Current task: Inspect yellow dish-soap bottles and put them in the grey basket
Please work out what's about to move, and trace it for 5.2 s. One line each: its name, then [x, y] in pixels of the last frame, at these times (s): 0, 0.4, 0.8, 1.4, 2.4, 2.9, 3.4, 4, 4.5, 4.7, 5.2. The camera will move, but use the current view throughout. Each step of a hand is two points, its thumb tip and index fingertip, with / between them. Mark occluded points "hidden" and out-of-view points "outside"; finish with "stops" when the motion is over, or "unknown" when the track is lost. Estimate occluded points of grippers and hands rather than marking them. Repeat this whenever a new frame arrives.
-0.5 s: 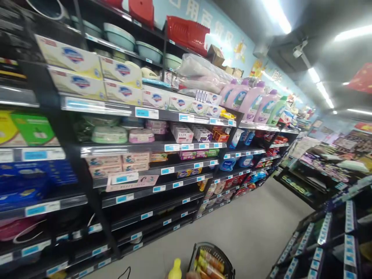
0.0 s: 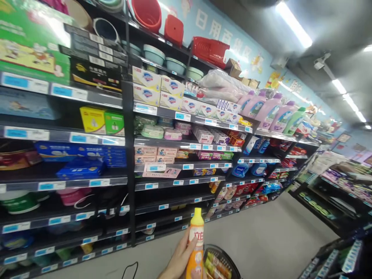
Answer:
yellow dish-soap bottle: [196, 248] [209, 249] [203, 253] [205, 249] [204, 248] [203, 246] [204, 246] [213, 248] [215, 249] [214, 251] [216, 254]
left hand: [197, 239]/[196, 228] outside/[198, 256] outside/[193, 268] outside/[190, 260] outside/[183, 254] outside/[184, 254] outside/[184, 253] outside/[194, 257] outside outside outside/[192, 278]

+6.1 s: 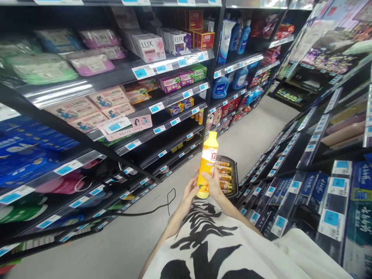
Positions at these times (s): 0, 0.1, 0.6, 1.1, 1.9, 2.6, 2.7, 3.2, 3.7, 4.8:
yellow dish-soap bottle: [208, 165] [207, 165] [206, 165] [204, 167] [208, 171] [209, 172] stops
left hand: [198, 186]/[201, 180] [198, 186]/[201, 180] [197, 187]/[199, 183] [204, 194]/[195, 185] [202, 194]/[206, 183] [201, 192]/[206, 183] [200, 191]/[206, 184] [200, 192]/[205, 184] [202, 194]/[206, 186] [201, 194]/[206, 181]
right hand: [201, 173]/[203, 167] [201, 173]/[202, 167] [200, 173]/[201, 167] [198, 171]/[199, 166] [214, 162]/[201, 165] [215, 162]/[202, 163] [215, 162]/[202, 162] [212, 160]/[200, 162] [215, 160]/[203, 165] [203, 163]/[197, 163]

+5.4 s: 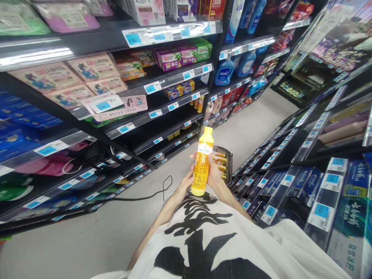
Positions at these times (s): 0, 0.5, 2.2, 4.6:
left hand: [193, 177]/[198, 167] [195, 179]/[198, 168] [206, 187]/[200, 175] [196, 180]/[198, 168]
right hand: [209, 150]/[197, 155] [200, 154]/[194, 152] [200, 156]/[201, 152] [206, 150]/[197, 156]

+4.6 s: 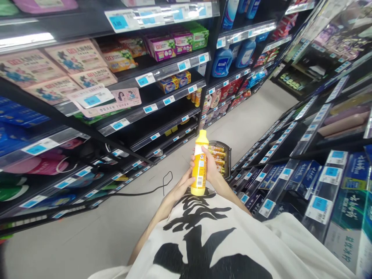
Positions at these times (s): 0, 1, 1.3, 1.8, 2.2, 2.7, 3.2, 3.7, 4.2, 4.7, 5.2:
yellow dish-soap bottle: [200, 164] [201, 164] [200, 164] [200, 164] [198, 163] [199, 164] [202, 160] [197, 160] [194, 169] [194, 172] [195, 172]
left hand: [194, 177]/[196, 164] [197, 180]/[199, 164] [196, 180]/[198, 164] [196, 179]/[199, 163] [196, 178]/[201, 166] [195, 179]/[201, 167] [200, 184]/[205, 171] [201, 182]/[195, 174] [200, 187]/[200, 182] [198, 183]/[199, 176] [189, 173]/[202, 182]
right hand: [203, 145]/[194, 152] [204, 147]/[195, 152] [201, 148]/[194, 154] [201, 148]/[194, 151] [193, 153]/[193, 156] [194, 151]/[194, 156] [202, 149]/[196, 151] [191, 155]/[198, 150] [192, 155]/[189, 153] [197, 150]/[191, 153] [200, 148]/[189, 157]

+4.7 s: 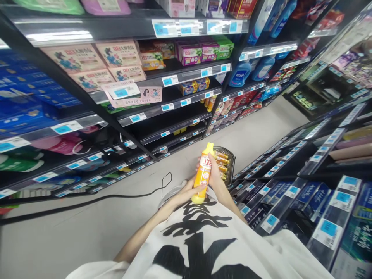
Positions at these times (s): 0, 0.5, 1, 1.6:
yellow dish-soap bottle: [203, 174] [204, 175] [211, 168] [224, 161]
left hand: [206, 186]/[206, 179] [199, 174]/[209, 185] [206, 169]/[212, 173] [227, 158]/[221, 148]
right hand: [209, 153]/[202, 156] [213, 152]/[200, 159] [208, 154]/[211, 155] [215, 162]/[218, 149]

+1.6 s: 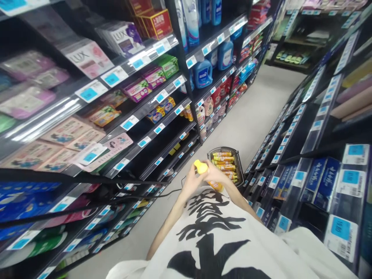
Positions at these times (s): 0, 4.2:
left hand: [208, 174]/[201, 164] [193, 135]/[193, 131]
right hand: [202, 180]/[201, 165] [225, 184]/[226, 188]

